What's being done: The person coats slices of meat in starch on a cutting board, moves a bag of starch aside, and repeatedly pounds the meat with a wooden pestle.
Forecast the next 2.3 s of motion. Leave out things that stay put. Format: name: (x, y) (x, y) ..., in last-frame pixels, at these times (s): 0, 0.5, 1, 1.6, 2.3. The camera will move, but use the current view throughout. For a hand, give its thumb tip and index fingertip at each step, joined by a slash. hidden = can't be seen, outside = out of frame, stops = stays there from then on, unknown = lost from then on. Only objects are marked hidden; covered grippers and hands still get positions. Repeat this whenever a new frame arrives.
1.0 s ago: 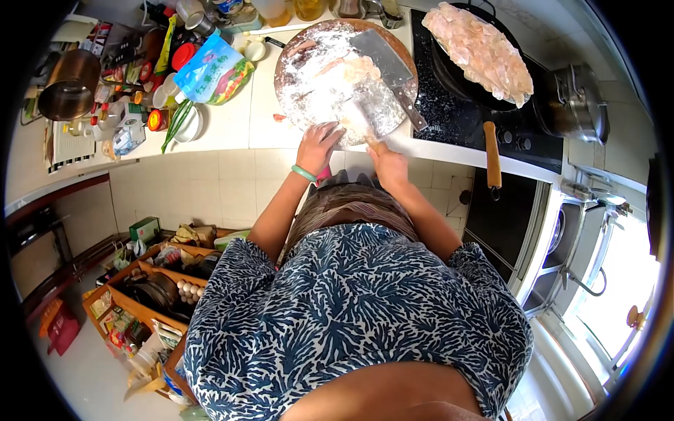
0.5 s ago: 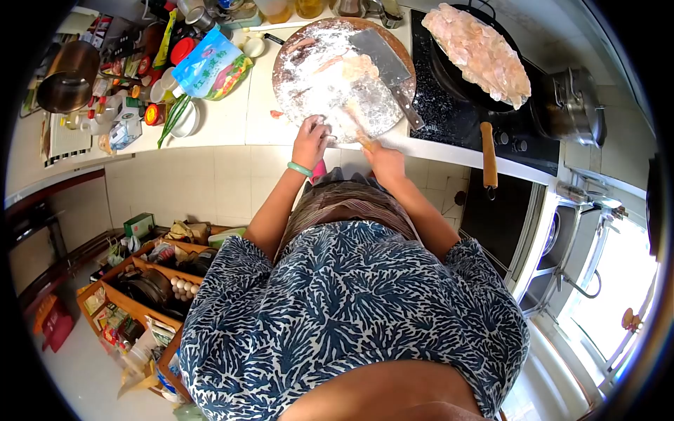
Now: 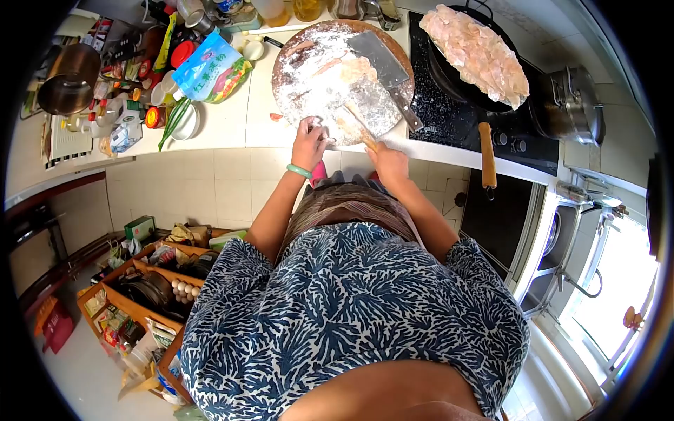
wooden pestle: (362, 129) (394, 120) (383, 131) (360, 129) (355, 130)
starch-coated meat slice: (344, 126) (348, 116) (340, 113) (344, 120) (343, 120)
left hand: (325, 138)/(324, 132) (347, 108)/(338, 94) (341, 108)/(333, 102) (337, 122)/(333, 107) (334, 124)/(328, 104)
right hand: (366, 149)/(379, 149) (397, 140)/(397, 151) (387, 152)/(390, 160) (361, 153)/(371, 158) (358, 153)/(369, 158)

